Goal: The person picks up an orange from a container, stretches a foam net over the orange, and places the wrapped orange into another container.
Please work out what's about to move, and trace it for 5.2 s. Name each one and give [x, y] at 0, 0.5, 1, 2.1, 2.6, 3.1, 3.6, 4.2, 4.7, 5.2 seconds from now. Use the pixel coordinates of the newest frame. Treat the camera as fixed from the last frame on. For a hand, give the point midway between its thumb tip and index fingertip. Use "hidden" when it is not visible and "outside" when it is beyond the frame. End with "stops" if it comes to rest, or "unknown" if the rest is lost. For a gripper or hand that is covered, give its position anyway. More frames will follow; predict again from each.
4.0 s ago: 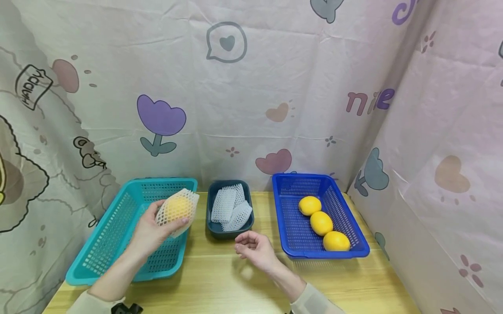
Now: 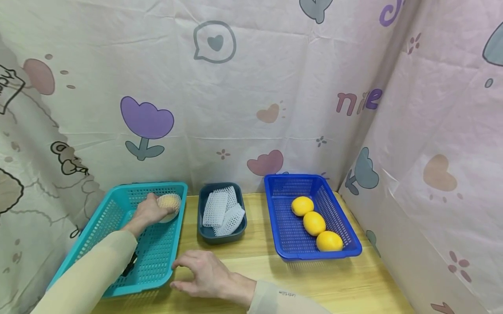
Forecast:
left hand: [155, 206] [155, 207] [161, 207] [172, 230] [181, 246] [201, 252] [221, 249] [251, 261] [262, 256] [269, 256]
right hand: [164, 281] [164, 280] [168, 278] [194, 257] [208, 247] [220, 236] [237, 221] [257, 201] [275, 197] [287, 198]

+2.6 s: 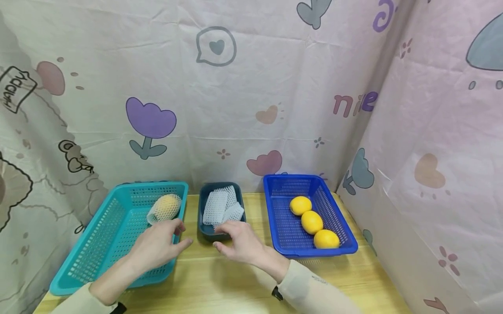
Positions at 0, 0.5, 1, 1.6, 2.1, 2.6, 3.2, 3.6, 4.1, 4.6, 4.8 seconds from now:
left hand: [182, 240] [201, 246] [220, 244] [249, 256] [260, 251] [266, 251] [273, 253] stops
right hand: [208, 242] [220, 232] [235, 217] [256, 198] [274, 196] [285, 197] [290, 201] [291, 204] [292, 205] [292, 204] [293, 200]

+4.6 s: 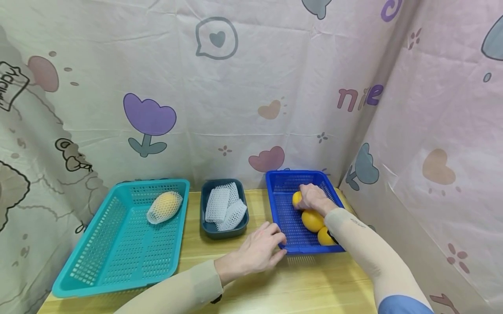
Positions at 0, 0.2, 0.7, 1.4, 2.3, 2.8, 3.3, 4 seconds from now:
orange: [303, 200] [303, 198] [301, 197] [292, 197] [269, 206] [256, 212] [243, 219] [239, 233]
left hand: [281, 251] [281, 251] [279, 250] [271, 235] [251, 220] [247, 215] [237, 221] [233, 236]
right hand: [295, 201] [296, 197] [294, 195] [284, 195] [261, 204] [247, 209] [235, 218] [231, 232]

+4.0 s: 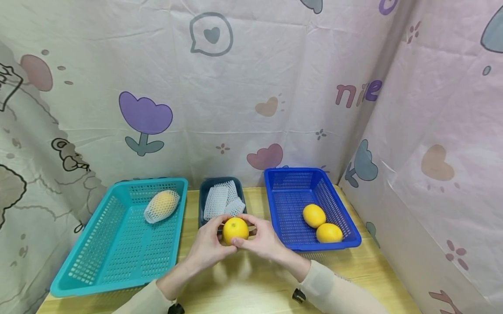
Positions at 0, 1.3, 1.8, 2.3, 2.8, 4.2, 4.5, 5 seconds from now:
orange: [235, 232] [233, 254] stops
left hand: [230, 235] [231, 259] [231, 262] [228, 261] [224, 245] [212, 209] [211, 206] [217, 203]
right hand: [228, 230] [227, 256] stops

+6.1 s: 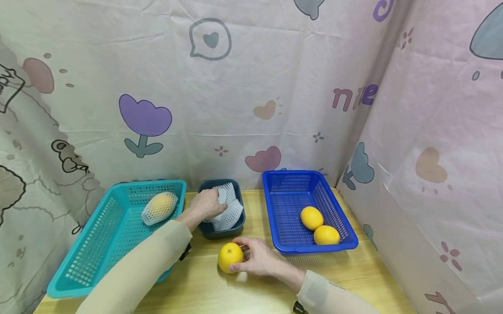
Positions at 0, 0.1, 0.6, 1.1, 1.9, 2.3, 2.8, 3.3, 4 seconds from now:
white foam net sleeve: [219, 203] [220, 203] [219, 198] [219, 198] [218, 197] [220, 197] [223, 193] [227, 191] [230, 191]
left hand: [216, 200] [216, 202] [220, 207] [216, 209] [213, 212] [210, 209] [208, 202] [212, 205] [220, 207]

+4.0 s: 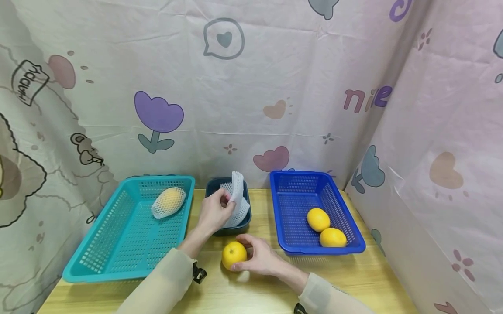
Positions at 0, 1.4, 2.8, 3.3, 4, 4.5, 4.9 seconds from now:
white foam net sleeve: [237, 189] [230, 209] [236, 219] [239, 225] [232, 231] [232, 240] [233, 244]
left hand: [226, 204] [226, 228] [226, 222] [227, 223] [222, 221] [218, 230] [217, 238]
right hand: [228, 255] [235, 224] [234, 217] [232, 219] [238, 224] [234, 223] [234, 229]

